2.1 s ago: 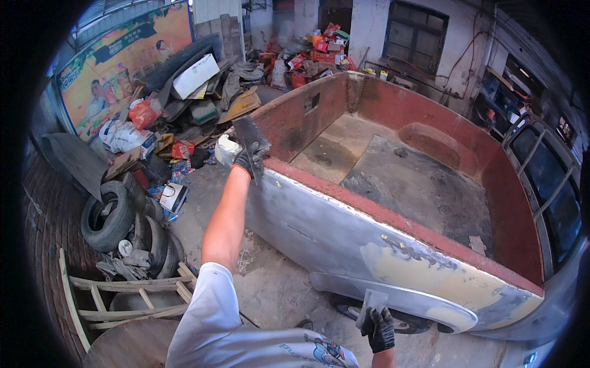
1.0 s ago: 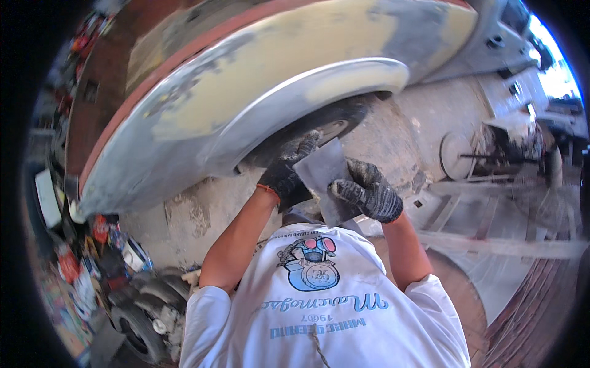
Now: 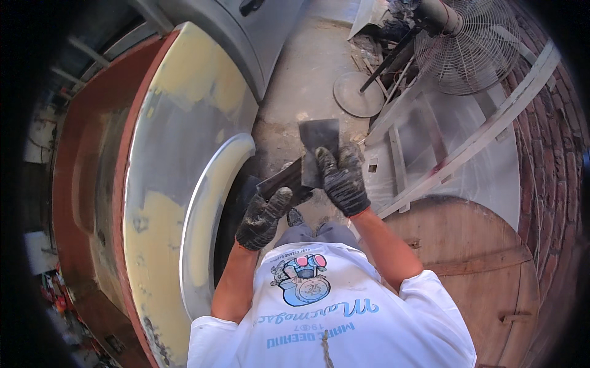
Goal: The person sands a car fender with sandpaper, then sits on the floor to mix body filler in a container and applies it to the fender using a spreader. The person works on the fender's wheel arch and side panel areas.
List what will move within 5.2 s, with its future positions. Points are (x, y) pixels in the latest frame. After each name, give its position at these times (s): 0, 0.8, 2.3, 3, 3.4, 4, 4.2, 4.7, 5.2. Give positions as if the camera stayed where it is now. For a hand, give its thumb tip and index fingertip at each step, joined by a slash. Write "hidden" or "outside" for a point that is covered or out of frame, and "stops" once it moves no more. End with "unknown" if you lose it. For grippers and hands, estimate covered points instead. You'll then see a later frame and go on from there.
dark metal putty scraper: (280, 179) (328, 52) outside outside outside outside outside outside outside
silver metal putty scraper: (319, 150) (344, 53) outside outside outside outside outside outside outside
left hand: (290, 197)/(294, 174) (324, 69)/(335, 57) outside outside outside outside outside outside outside
right hand: (315, 171)/(313, 156) (345, 67)/(343, 54) outside outside outside outside outside outside outside

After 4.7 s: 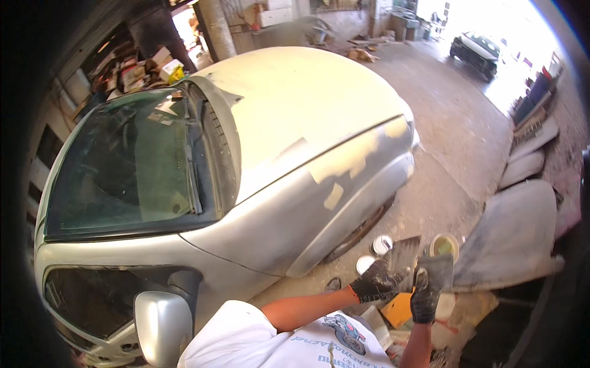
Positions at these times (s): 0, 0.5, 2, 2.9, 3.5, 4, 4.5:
dark metal putty scraper: (404, 255) (413, 203) (392, 247) (341, 290) (364, 271) (378, 257) (369, 237)
silver metal putty scraper: (434, 273) (438, 219) (380, 223) (349, 290) (369, 275) (382, 264) (340, 259)
left hand: (401, 274)/(398, 258) (422, 224)/(416, 219) (397, 248)/(392, 243) (351, 289)/(352, 293) (387, 285)/(383, 283) (390, 253)/(387, 252) (350, 265)/(347, 262)
right hand: (416, 283)/(421, 270) (430, 235)/(433, 219) (384, 233)/(378, 223) (416, 293)/(418, 294) (425, 280)/(426, 280) (379, 242)/(373, 249) (374, 238)/(372, 234)

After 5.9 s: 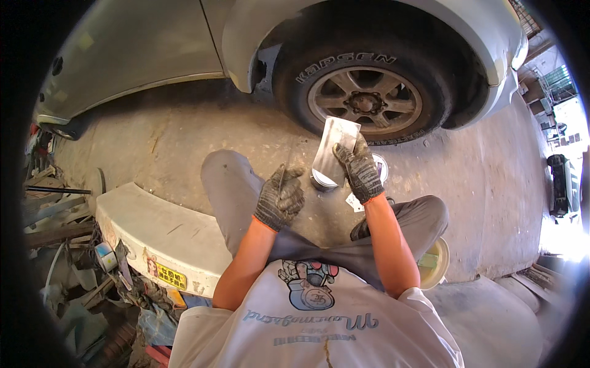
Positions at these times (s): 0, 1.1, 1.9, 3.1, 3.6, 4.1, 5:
dark metal putty scraper: (336, 147) (337, 148) (350, 167) (326, 157) (342, 134) (332, 150) (314, 166)
silver metal putty scraper: hidden hidden (318, 154) hidden (324, 142) (319, 144) (309, 148)
left hand: (281, 166)/(298, 168) (333, 185)/(331, 168) (323, 177)/(325, 168) (316, 162)/(317, 146) (320, 153)/(321, 146) (294, 161)/(308, 158) (280, 154)/(300, 154)
right hand: (335, 151)/(341, 135) (332, 164)/(342, 147) (357, 149)/(352, 153) (331, 157)/(337, 138) (335, 151)/(340, 138) (334, 175)/(329, 158) (328, 182)/(329, 161)

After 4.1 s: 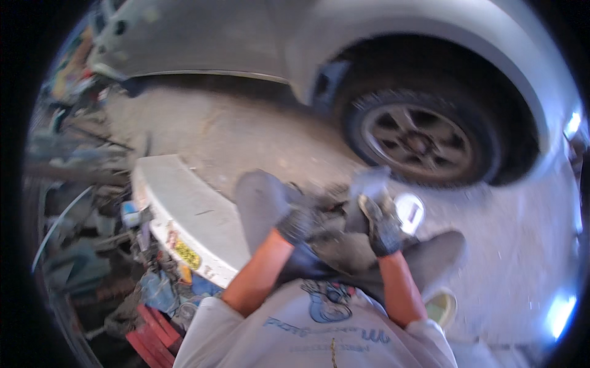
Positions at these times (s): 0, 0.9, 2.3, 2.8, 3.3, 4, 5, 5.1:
dark metal putty scraper: (367, 191) (342, 206) (378, 196) (372, 202) (367, 199) (384, 207) (364, 192) (374, 190)
silver metal putty scraper: (355, 184) (342, 188) (352, 244) (349, 248) (346, 252) (352, 203) (343, 248) (341, 235)
left hand: (326, 195)/(341, 194) (311, 188)/(331, 191) (353, 221)/(357, 204) (358, 229)/(364, 211) (351, 238)/(358, 220) (352, 214)/(352, 203) (348, 232)/(350, 223) (345, 224)/(347, 214)
right hand: (362, 215)/(362, 198) (352, 225)/(359, 205) (366, 212)/(378, 196) (359, 224)/(369, 209) (358, 217)/(375, 197) (378, 217)/(391, 199) (363, 214)/(374, 199) (366, 209)/(379, 193)

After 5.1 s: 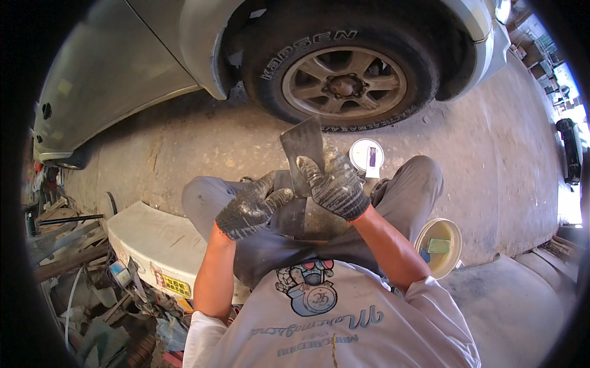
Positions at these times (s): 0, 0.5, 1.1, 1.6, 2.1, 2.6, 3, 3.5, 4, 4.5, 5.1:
dark metal putty scraper: (303, 149) (314, 148) (304, 153) (320, 145) (307, 176) (284, 168) (285, 161) (303, 171) (296, 192) (274, 188) (298, 223)
silver metal putty scraper: (289, 207) (270, 173) (266, 174) (285, 188) (273, 185) (286, 200) (311, 218) (237, 163) (278, 179) (342, 133) (332, 187)
left hand: (288, 195)/(289, 184) (265, 195)/(268, 184) (247, 179)/(273, 169) (268, 189)/(272, 185) (259, 179)/(261, 174) (268, 195)/(269, 186) (285, 208)/(290, 197) (225, 174)/(232, 167) (269, 184)/(272, 178) (262, 189)/(253, 169) (315, 199)/(314, 207)
right hand: (303, 171)/(311, 150) (309, 167)/(308, 148) (294, 179)/(296, 157) (330, 155)/(326, 140) (320, 192)/(307, 178) (295, 168)/(280, 154) (291, 157)/(280, 163) (312, 170)/(311, 152) (309, 174)/(305, 163) (363, 136)/(367, 131) (335, 166)/(330, 156)

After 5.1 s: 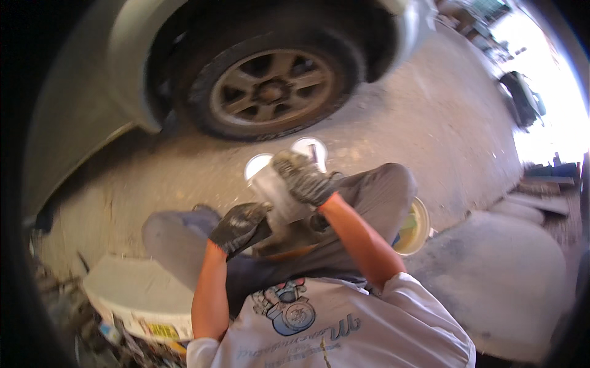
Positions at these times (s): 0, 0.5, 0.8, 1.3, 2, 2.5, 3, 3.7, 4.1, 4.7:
dark metal putty scraper: (254, 237) (247, 215) (245, 206) (242, 196) (253, 194) (226, 194) (234, 201) (236, 197) (236, 200) (225, 195)
silver metal putty scraper: (279, 193) (274, 185) (265, 170) (312, 158) (303, 145) (268, 175) hidden hidden (255, 189) (269, 178)
round white can lid: (259, 167) (259, 167) (259, 167) (259, 167) (263, 166) (231, 149) (236, 150) (241, 146) (239, 150) (219, 151)
left hand: (263, 210)/(266, 218) (256, 180)/(260, 189) (236, 160)/(240, 163) (236, 183)/(236, 185) (251, 178)/(248, 185) (224, 177)/(229, 179) (233, 184)/(238, 183) (236, 179)/(239, 179) (237, 181)/(241, 186) (216, 176)/(222, 179)
right hand: (276, 172)/(270, 163) (277, 170)/(275, 161) (274, 170)/(271, 162) (317, 164)/(317, 155) (307, 152)/(312, 136) (268, 173)/(273, 173) (258, 185)/(262, 185) (255, 186)/(258, 185) (253, 188)/(257, 188) (268, 179)/(271, 181)

